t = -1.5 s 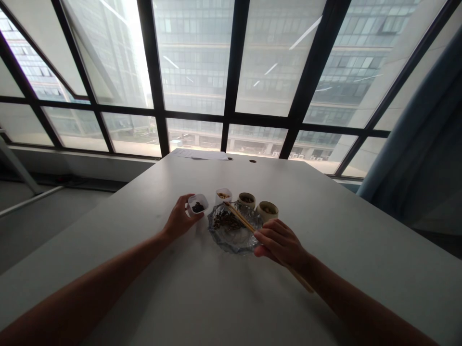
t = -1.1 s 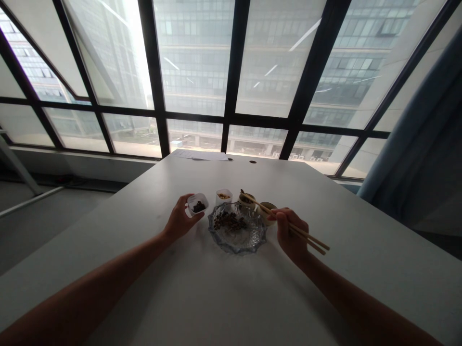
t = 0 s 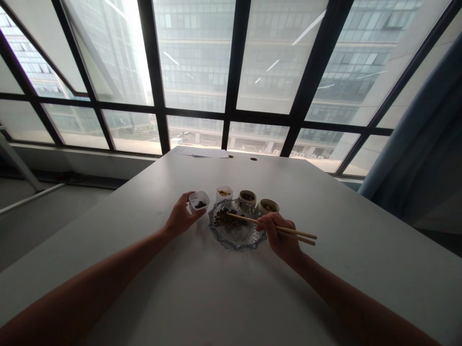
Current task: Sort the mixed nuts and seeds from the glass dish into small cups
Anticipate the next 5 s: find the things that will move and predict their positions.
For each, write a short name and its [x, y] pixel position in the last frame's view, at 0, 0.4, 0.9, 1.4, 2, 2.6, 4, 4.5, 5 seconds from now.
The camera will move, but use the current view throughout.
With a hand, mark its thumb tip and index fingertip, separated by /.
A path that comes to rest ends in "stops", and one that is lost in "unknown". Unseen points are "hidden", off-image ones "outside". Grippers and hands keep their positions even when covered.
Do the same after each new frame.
wooden chopsticks: [271, 226] [272, 225] [271, 225] [276, 216] [292, 212] [288, 213] [262, 234] [224, 220] [255, 210]
right hand: [263, 217]/[260, 229] [263, 213]/[259, 227] [263, 214]/[258, 225] [281, 204]/[268, 213] [287, 200]/[279, 207] [283, 201]/[274, 208] [249, 238]/[247, 233] [214, 221]/[211, 219] [246, 200]/[241, 211]

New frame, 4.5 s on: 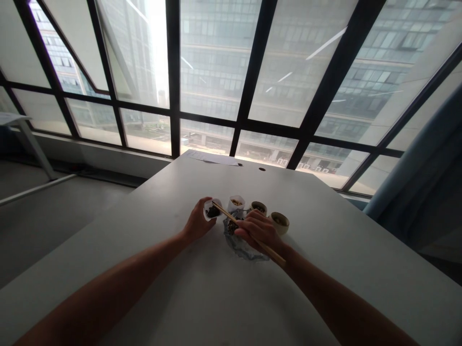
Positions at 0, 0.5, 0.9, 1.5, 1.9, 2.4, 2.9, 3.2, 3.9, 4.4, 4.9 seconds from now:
wooden chopsticks: [245, 232] [273, 225] [260, 221] [236, 207] [234, 203] [249, 196] [248, 214] [279, 217] [284, 221] [309, 214] [320, 213]
left hand: [213, 218]/[211, 199] [215, 218]/[211, 199] [216, 218]/[212, 200] [211, 212]/[202, 195] [211, 212]/[203, 196] [213, 216]/[208, 198] [216, 217]/[209, 199] [216, 217]/[209, 198] [218, 212]/[210, 197] [252, 215]/[251, 200] [268, 217]/[255, 194]
right hand: [236, 232]/[233, 229] [266, 215]/[259, 224] [255, 213]/[250, 219] [225, 200]/[233, 214] [222, 195]/[229, 208] [241, 187]/[240, 200] [235, 207]/[240, 220] [271, 202]/[265, 217] [281, 206]/[273, 220] [320, 199]/[304, 210] [333, 201]/[313, 210]

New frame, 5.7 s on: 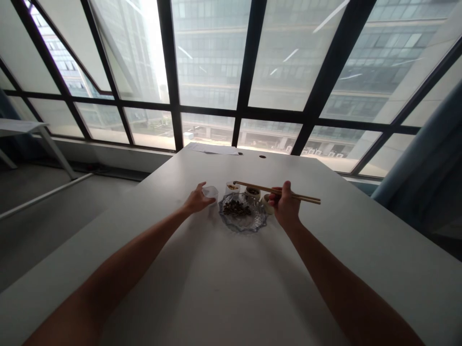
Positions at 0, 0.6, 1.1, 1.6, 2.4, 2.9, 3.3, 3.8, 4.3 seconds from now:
wooden chopsticks: [277, 192] [251, 191] [260, 205] [261, 208] [273, 203] [235, 203] [264, 206] [269, 202] [287, 201]
right hand: [289, 177]/[275, 189] [251, 180]/[244, 191] [251, 196]/[252, 207] [252, 200]/[252, 211] [278, 192]/[268, 202] [225, 200]/[225, 206] [258, 195]/[252, 207] [270, 189]/[262, 202] [284, 191]/[279, 197]

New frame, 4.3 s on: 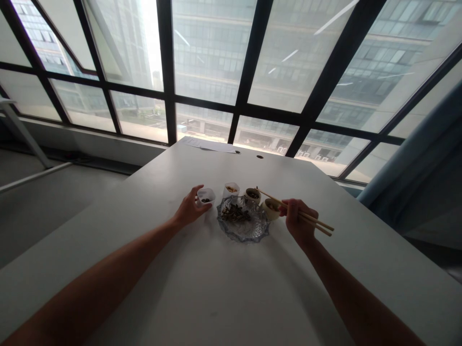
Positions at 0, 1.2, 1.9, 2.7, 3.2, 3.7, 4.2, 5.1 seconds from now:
wooden chopsticks: [293, 210] [274, 215] [281, 211] [290, 222] [241, 208] [264, 215] [276, 211] [306, 205]
left hand: [210, 204]/[203, 186] [210, 205]/[204, 186] [210, 205]/[203, 187] [211, 205]/[205, 186] [211, 206]/[206, 187] [211, 206]/[205, 187] [211, 206]/[205, 187] [260, 203]/[253, 181]
right hand: [291, 199]/[282, 204] [264, 206]/[265, 220] [283, 198]/[273, 209] [291, 211]/[281, 219] [230, 203]/[231, 210] [255, 207]/[254, 219] [280, 197]/[271, 208] [318, 194]/[300, 202]

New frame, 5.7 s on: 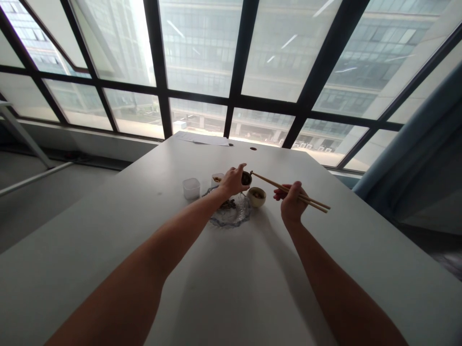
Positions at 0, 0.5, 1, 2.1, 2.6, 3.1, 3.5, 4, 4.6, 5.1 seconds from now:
wooden chopsticks: [289, 190] [288, 189] [291, 190] [264, 204] [262, 205] [267, 200] [276, 199] [263, 203] [253, 211] [254, 215]
pale green ceramic cup of dark seeds: [245, 179] [241, 185] [237, 191] stops
left hand: [247, 187]/[246, 166] [246, 190]/[241, 172] [239, 193]/[236, 173] [197, 195]/[190, 177] stops
right hand: [299, 180]/[283, 188] [298, 178]/[282, 186] [301, 176]/[283, 187] [268, 191]/[259, 202] [269, 194]/[259, 203] [277, 189]/[265, 198] [274, 188]/[267, 195] [257, 191]/[252, 201] [242, 204]/[245, 217] [239, 207]/[245, 220]

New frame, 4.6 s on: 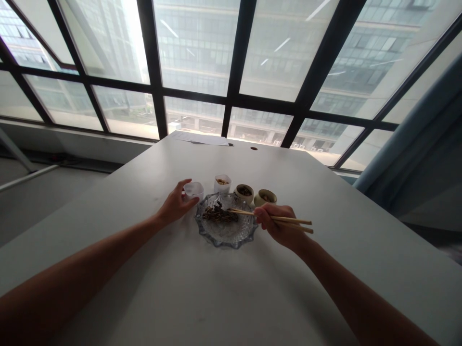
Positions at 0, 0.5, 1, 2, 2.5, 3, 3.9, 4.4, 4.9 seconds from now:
wooden chopsticks: [270, 218] [272, 224] [269, 223] [252, 213] [227, 192] [257, 210] [255, 215] [251, 214] [268, 209]
right hand: [257, 210]/[259, 226] [255, 215]/[260, 229] [251, 215]/[263, 231] [242, 210]/[236, 210] [213, 187]/[217, 197] [244, 200]/[246, 214] [239, 211]/[242, 217] [235, 208]/[240, 221] [266, 195]/[257, 207]

